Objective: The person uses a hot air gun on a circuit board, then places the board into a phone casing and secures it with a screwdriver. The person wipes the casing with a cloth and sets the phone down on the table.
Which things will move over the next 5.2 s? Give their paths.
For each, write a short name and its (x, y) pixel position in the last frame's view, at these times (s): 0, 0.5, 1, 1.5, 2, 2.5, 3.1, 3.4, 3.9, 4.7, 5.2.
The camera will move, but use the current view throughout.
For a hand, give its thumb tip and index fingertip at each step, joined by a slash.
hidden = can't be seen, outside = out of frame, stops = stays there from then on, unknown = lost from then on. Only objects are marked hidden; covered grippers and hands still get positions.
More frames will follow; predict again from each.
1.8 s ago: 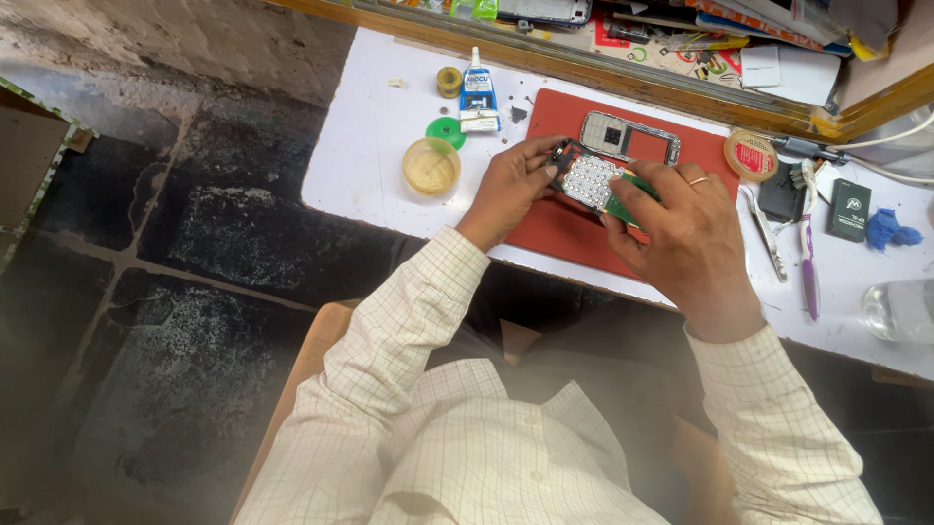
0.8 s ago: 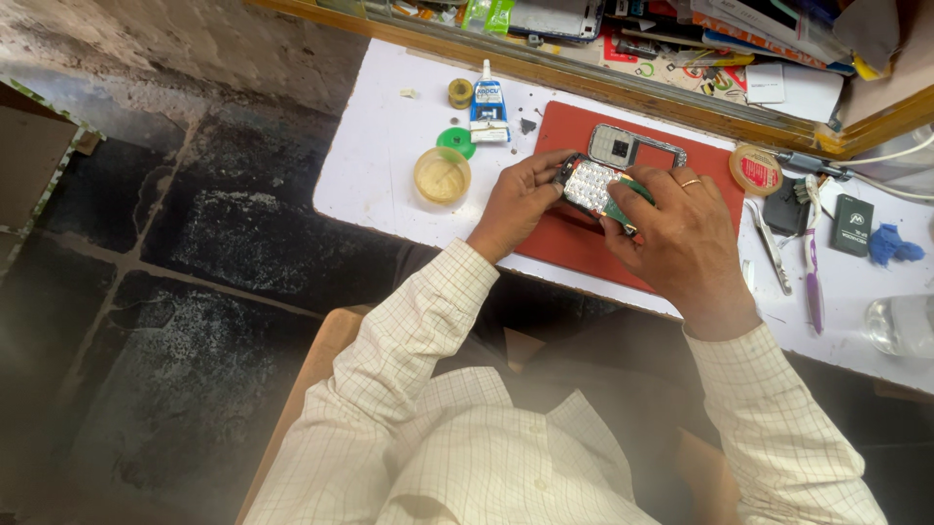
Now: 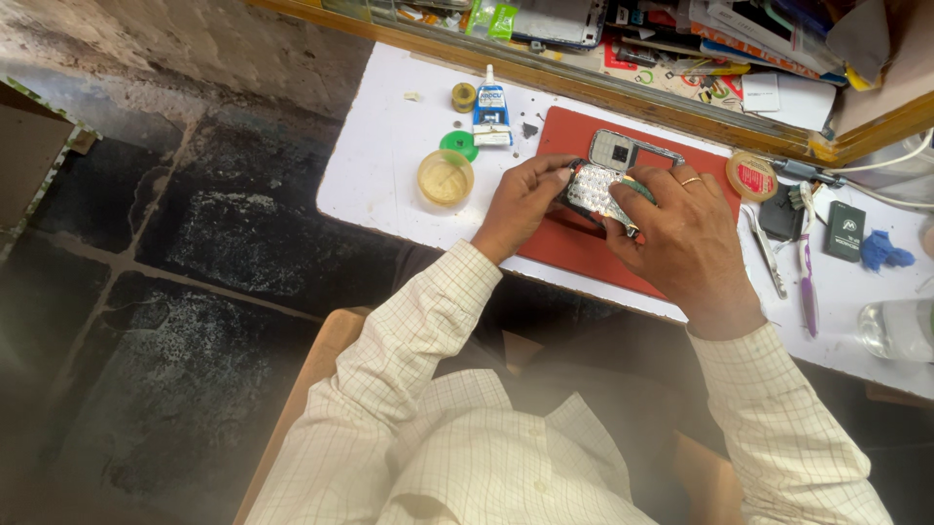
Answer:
green circuit board with white keypad: (606, 195) (604, 201) (615, 202) (592, 202) (593, 202) (615, 203) (629, 200) (639, 191) (627, 176) (616, 175) (630, 173)
black phone front casing: (575, 187) (585, 200) (597, 192) (578, 203) (581, 204) (616, 193) (628, 189) (640, 188) (625, 166) (615, 164) (629, 163)
left hand: (563, 175)/(578, 164) (578, 166)/(572, 174) (591, 158)/(584, 163) (573, 163)/(573, 173) (575, 179)/(570, 174) (577, 182)/(577, 167) (602, 208)/(601, 175) (630, 201)/(643, 171) (627, 169)/(623, 149) (624, 172)/(633, 150) (617, 179)/(634, 139)
right hand: (610, 222)/(614, 193) (607, 228)/(615, 208) (611, 226)/(622, 207) (592, 236)/(599, 210) (591, 234)/(593, 203) (655, 213)/(669, 187) (666, 211)/(684, 179) (648, 208)/(662, 176) (613, 188)/(652, 157) (627, 185)/(650, 163) (614, 188)/(661, 147)

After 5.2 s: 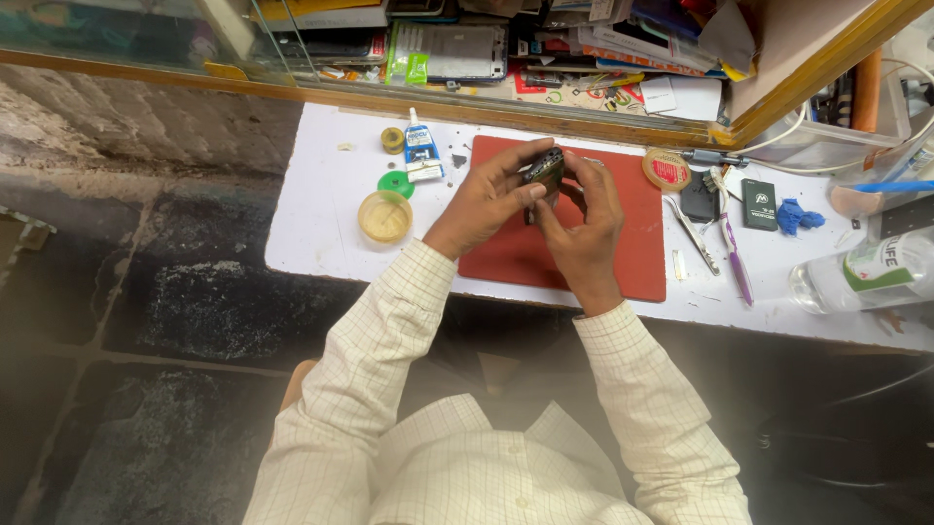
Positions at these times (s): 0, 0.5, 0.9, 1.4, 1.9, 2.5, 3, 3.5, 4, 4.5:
green circuit board with white keypad: (544, 181) (555, 177) (563, 179) (563, 177) (558, 171) (534, 166) (521, 163) (537, 177) (554, 202) (556, 200)
black phone front casing: (541, 172) (552, 170) (555, 168) (561, 168) (552, 164) (557, 161) (520, 163) (534, 177) (551, 202) (553, 200)
left hand: (535, 189)/(544, 150) (542, 186)/(536, 166) (541, 183)/(540, 166) (540, 181)/(546, 162) (551, 175)/(550, 150) (543, 170)/(542, 154) (466, 161)/(471, 155) (485, 192)/(488, 184) (544, 173)/(547, 161) (543, 171)/(542, 161)
right hand: (533, 198)/(564, 154) (532, 204)/(570, 152) (541, 199)/(579, 153) (536, 202)/(585, 157) (529, 201)/(569, 158) (535, 197)/(554, 161) (566, 194)/(582, 168) (572, 185)/(584, 164) (577, 185)/(579, 163) (576, 165)/(576, 158)

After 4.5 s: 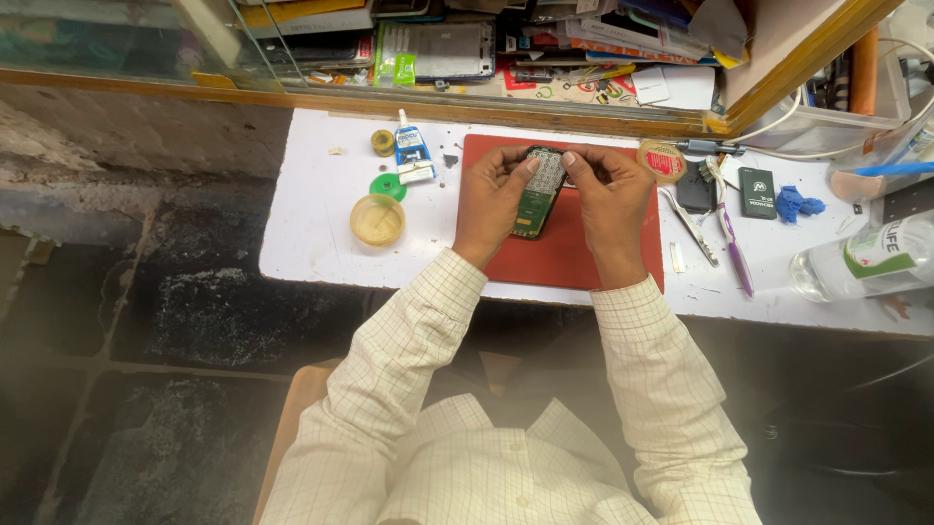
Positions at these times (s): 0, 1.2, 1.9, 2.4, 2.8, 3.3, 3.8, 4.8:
green circuit board with white keypad: (537, 194) (531, 201) (504, 207) (557, 237) (523, 237) (523, 237) (523, 237) hidden
black phone front casing: (537, 194) (532, 201) (505, 206) (556, 243) (527, 244) (527, 244) (527, 244) (524, 217)
black and silver phone back frame: (565, 158) (565, 158) (556, 165) (567, 163) (593, 202) (596, 198) (531, 229) (529, 221)
left hand: (534, 163)/(534, 153) (532, 166)/(532, 156) (519, 170)/(522, 164) (573, 225)/(574, 212) (566, 225)/(557, 193) (567, 225)/(551, 218) (488, 234)/(489, 217) (511, 225)/(508, 201)
right hand: (567, 156)/(567, 149) (568, 158)/(564, 153) (574, 156)/(568, 144) (584, 177)/(582, 158) (633, 193)/(618, 179) (587, 212)/(630, 173) (543, 254)/(538, 217) (561, 230)/(544, 203)

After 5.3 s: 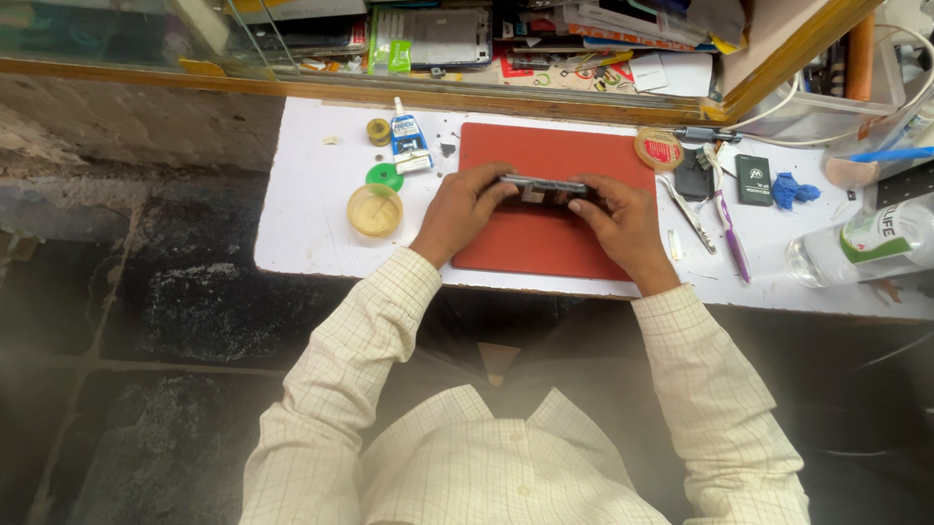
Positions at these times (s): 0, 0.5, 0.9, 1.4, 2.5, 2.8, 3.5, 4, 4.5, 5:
black phone front casing: (543, 185) (547, 201) (544, 194) (543, 211) (562, 220) stops
black and silver phone back frame: (543, 193) (547, 199) (544, 193) (544, 209) (563, 216) stops
small dark triangular pry pick: (447, 149) (447, 149) (447, 149) (447, 149) (527, 147) (541, 153) (534, 161) (541, 155) (572, 164) (605, 175)
left hand: (511, 188)/(508, 172) (510, 188)/(518, 181) (527, 158)/(521, 147) (501, 201)/(483, 204) (519, 149)/(519, 142) (512, 159)/(511, 147) (531, 169)/(532, 160) (525, 147)/(522, 145) (523, 145)/(519, 147) (499, 181)/(491, 153)
right hand: (575, 207)/(574, 181) (582, 205)/(577, 185) (551, 233)/(566, 218) (566, 240)/(568, 190) (536, 152)/(531, 138) (547, 143)/(543, 143) (543, 153)/(541, 146) (544, 154)/(541, 140) (578, 149)/(579, 139) (704, 145)/(698, 128)

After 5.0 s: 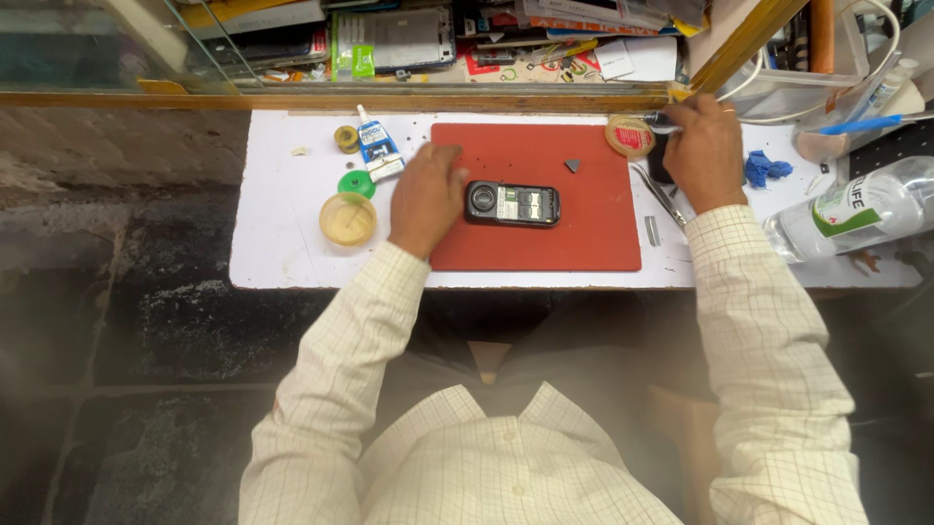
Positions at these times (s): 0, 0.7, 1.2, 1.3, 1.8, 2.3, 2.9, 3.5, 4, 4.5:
grey precision screwdriver: (668, 118) (725, 105) (620, 178) (594, 190) (594, 192) (597, 196) (608, 226) (598, 228) (589, 226) (573, 219)
left hand: (473, 179)/(463, 151) (508, 186)/(496, 178) (510, 167)/(499, 169) (514, 170)/(499, 164) (527, 186)/(505, 168) (535, 195)/(514, 176) (494, 250)/(489, 204) stops
right hand: (677, 130)/(669, 113) (728, 102)/(734, 95) (627, 183)/(626, 162) (608, 196)/(610, 178) (607, 198)/(610, 183) (606, 196)/(622, 168) (608, 233)/(614, 215) (596, 235)/(601, 220) (576, 232)/(587, 212) (565, 228)/(566, 202)

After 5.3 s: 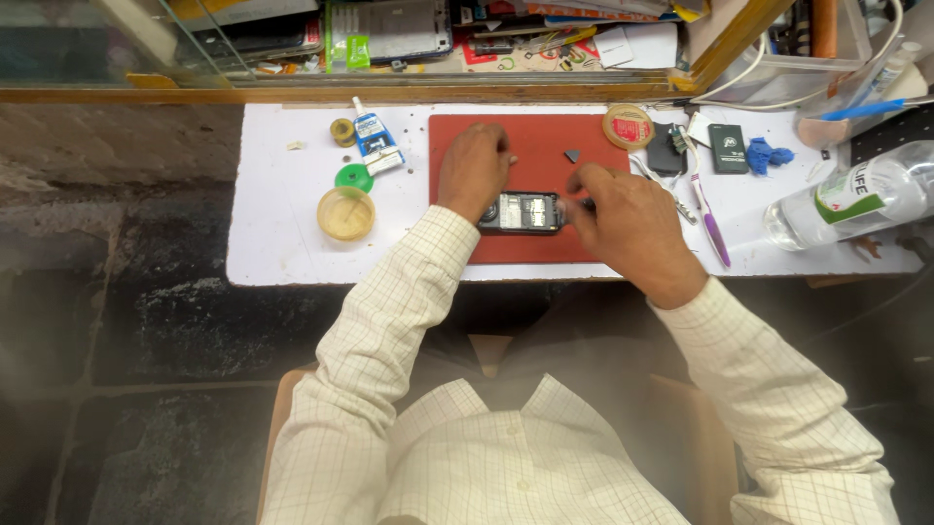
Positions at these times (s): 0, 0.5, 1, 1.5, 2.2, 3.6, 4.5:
grey precision screwdriver: (584, 206) (585, 207) (581, 209) (578, 208) (618, 186) (627, 211) (606, 207)
left hand: (513, 154)/(502, 151) (500, 150)/(495, 150) (504, 153)/(501, 147) (505, 155)/(501, 150) (524, 182)/(504, 156) (492, 247)/(481, 190) (492, 248)/(478, 190)
right hand: (571, 209)/(573, 187) (567, 212)/(571, 189) (561, 218)/(568, 189) (560, 222)/(567, 190) (619, 189)/(647, 165) (622, 214)/(638, 193) (599, 213)/(609, 191)

